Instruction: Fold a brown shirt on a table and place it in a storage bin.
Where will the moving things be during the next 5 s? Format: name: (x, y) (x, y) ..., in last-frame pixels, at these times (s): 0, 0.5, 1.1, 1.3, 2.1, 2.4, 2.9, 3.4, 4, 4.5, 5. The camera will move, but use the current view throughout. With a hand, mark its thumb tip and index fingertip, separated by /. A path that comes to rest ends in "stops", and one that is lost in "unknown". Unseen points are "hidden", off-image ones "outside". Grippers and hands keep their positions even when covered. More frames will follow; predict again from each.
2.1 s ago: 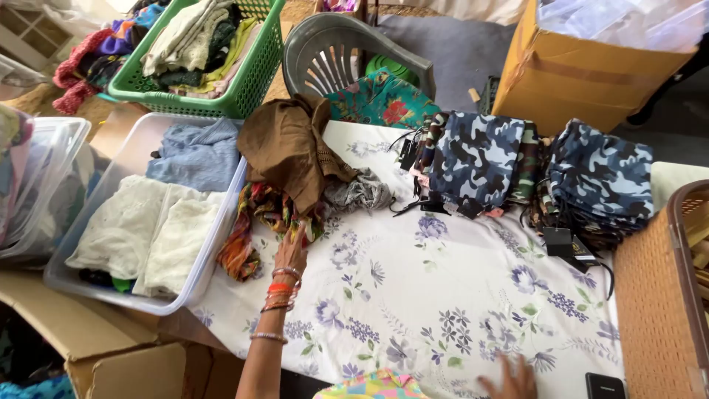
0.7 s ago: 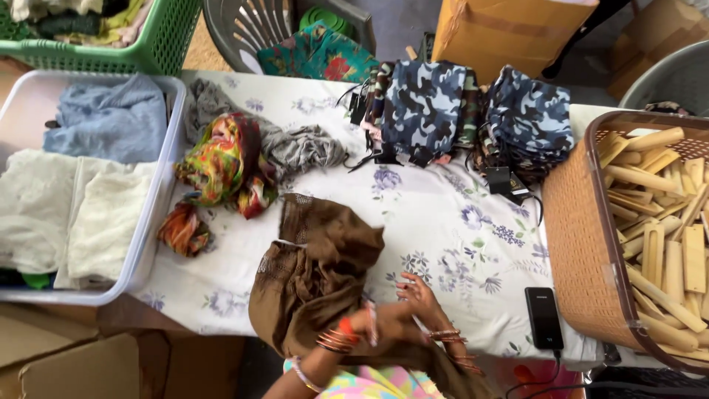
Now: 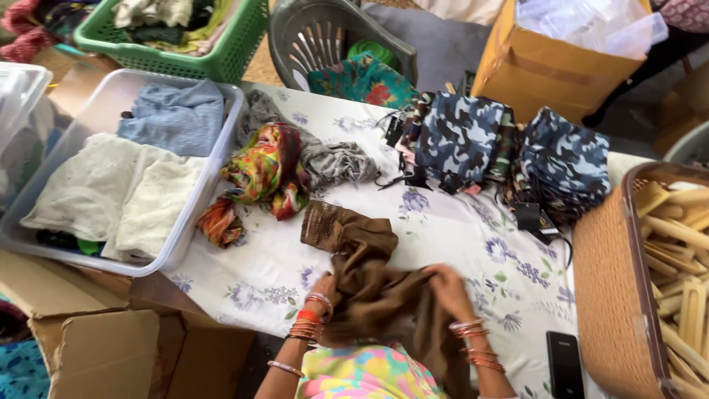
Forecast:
brown long-sleeved shirt: (377, 294) (411, 301) (375, 324) (368, 296) (430, 297) (421, 308) (428, 314) (427, 284) (437, 258) (482, 263) (438, 283)
left hand: (341, 292)/(337, 277) (367, 269)/(375, 263) unknown
right hand: (435, 281)/(427, 273) (393, 270)/(396, 243) (392, 198)/(378, 187) (436, 152)/(433, 139) (541, 312)/(567, 316) (518, 306)/(522, 297) (487, 378)/(483, 367) (556, 254)/(550, 254) (602, 187)/(595, 184) outside (591, 197)/(585, 195)

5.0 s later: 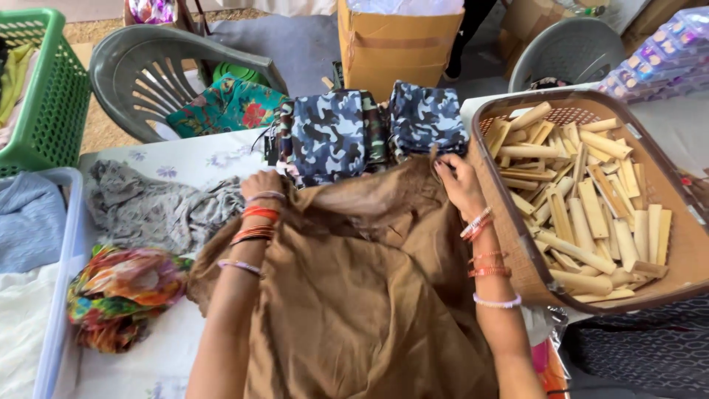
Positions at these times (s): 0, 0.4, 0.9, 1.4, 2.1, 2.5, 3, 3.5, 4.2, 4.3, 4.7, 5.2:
brown long-sleeved shirt: (349, 288) (434, 270) (365, 232) (331, 264) (335, 260) (331, 279) (326, 267) (334, 271) (329, 276) (331, 273) (337, 277) (339, 283)
left hand: (274, 180)/(273, 183) (303, 178)/(304, 179) (224, 202)/(235, 202) (208, 326)/(198, 321) (265, 353)/(241, 323) (239, 360)/(210, 350) (254, 376)/(220, 358) (253, 358)/(232, 340) (277, 334)/(280, 329) (270, 351)/(269, 353) outside outside/(230, 396)
right hand: (436, 166)/(433, 166) (589, 192)/(593, 174) (414, 271)/(394, 250) (365, 307)/(359, 302) (418, 352)/(411, 336) (402, 351)/(393, 352) (282, 322)/(273, 311) (415, 360)/(423, 349) (430, 327)/(427, 314) (447, 317)/(438, 306) (463, 337)/(448, 327) (466, 360)/(459, 357)

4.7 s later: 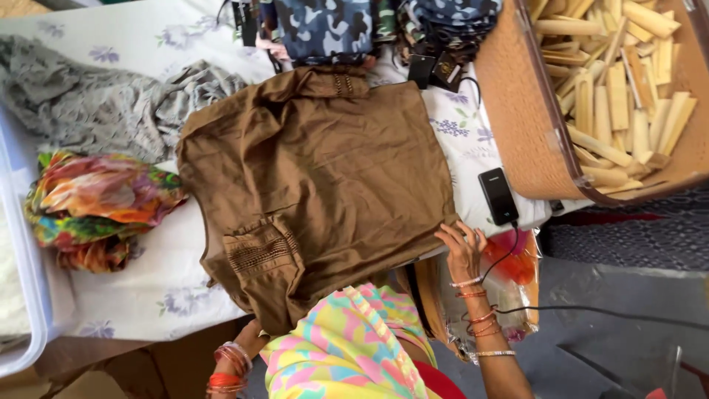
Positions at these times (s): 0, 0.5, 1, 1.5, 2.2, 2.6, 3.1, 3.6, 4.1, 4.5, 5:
left hand: (272, 338)/(276, 325) (228, 311)/(226, 308) (218, 301)/(201, 287) (245, 312)/(217, 307) (271, 365)/(272, 355) (213, 300)/(202, 289) (231, 154)/(225, 138) (240, 123)/(242, 116) (207, 116)/(208, 106) (234, 118)/(234, 107) (236, 107)/(219, 98)
right hand: (455, 240)/(441, 231) (454, 257)/(448, 255) (446, 267)/(442, 260) (453, 255)/(451, 256) (408, 284)/(391, 272) (407, 255)/(401, 256) (391, 108)/(384, 102) (377, 110)/(375, 92) (384, 94)/(380, 77) (378, 94)/(375, 89) (374, 89)/(381, 82)

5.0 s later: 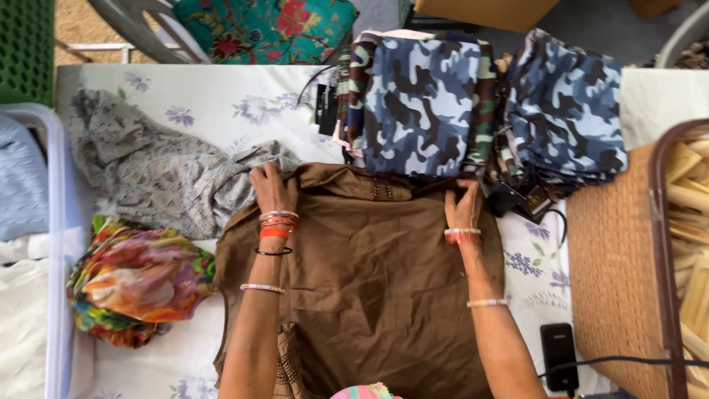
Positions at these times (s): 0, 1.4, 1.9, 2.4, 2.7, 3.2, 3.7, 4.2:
brown long-sleeved shirt: (363, 283) (365, 274) (356, 269) (372, 283) (375, 284) (361, 285) (370, 276) (372, 290)
left hand: (293, 179)/(278, 168) (266, 211)/(266, 185) (311, 291)/(288, 259) (324, 312)/(302, 284) (353, 356)/(328, 329) (325, 371)/(300, 344) outside outside
right hand: (452, 189)/(462, 183) (435, 193)/(450, 172) (404, 282)/(414, 252) (484, 286)/(513, 270) (385, 364)/(392, 332) (475, 354)/(501, 337) (477, 368)/(500, 351) outside

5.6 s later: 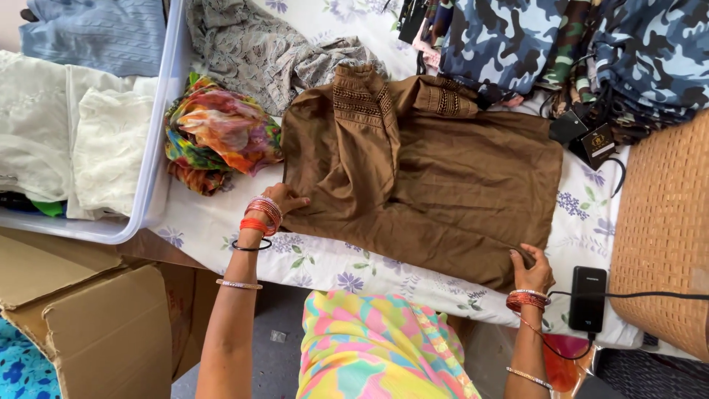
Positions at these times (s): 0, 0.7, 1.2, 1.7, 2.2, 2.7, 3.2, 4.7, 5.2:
brown long-sleeved shirt: (419, 183) (407, 172) (410, 172) (409, 171) (407, 169) (402, 167) (402, 171) (406, 186) (410, 194)
left hand: (307, 200)/(290, 198) (292, 210)/(280, 209) (305, 224)/(288, 210) (337, 182)/(327, 177) (317, 173)/(306, 159) (294, 236)/(273, 227) (272, 217)/(276, 210) (351, 241)/(342, 211) (346, 212)/(348, 223)
right hand: (513, 251)/(523, 246) (510, 234)/(516, 233) (514, 205)/(521, 203) (513, 214)/(520, 211) (514, 211)/(536, 202) (505, 258)/(539, 231) (522, 263)/(540, 237) (495, 242)/(520, 222) (467, 201)/(478, 185)

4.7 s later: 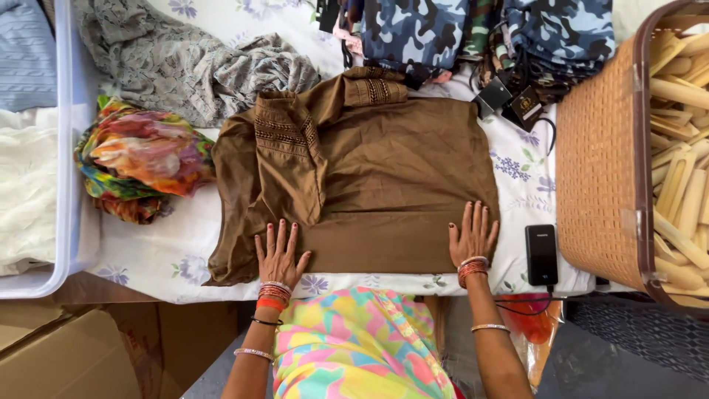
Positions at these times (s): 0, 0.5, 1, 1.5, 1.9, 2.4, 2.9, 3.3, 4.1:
left hand: (308, 252)/(293, 223) (299, 223)/(304, 233) (278, 213)/(312, 236) (257, 214)/(306, 233) (258, 219)/(291, 239) (237, 227)/(261, 241) (259, 247)/(263, 248) (260, 253)/(266, 247) (288, 276)/(275, 300)
right hand: (449, 226)/(468, 202) (413, 191)/(420, 174) (268, 133)/(274, 104) (404, 217)/(411, 206) (431, 228)/(431, 214) (428, 224)/(428, 213) (418, 260)/(415, 237) (423, 216)/(415, 199) (437, 242)/(438, 232)

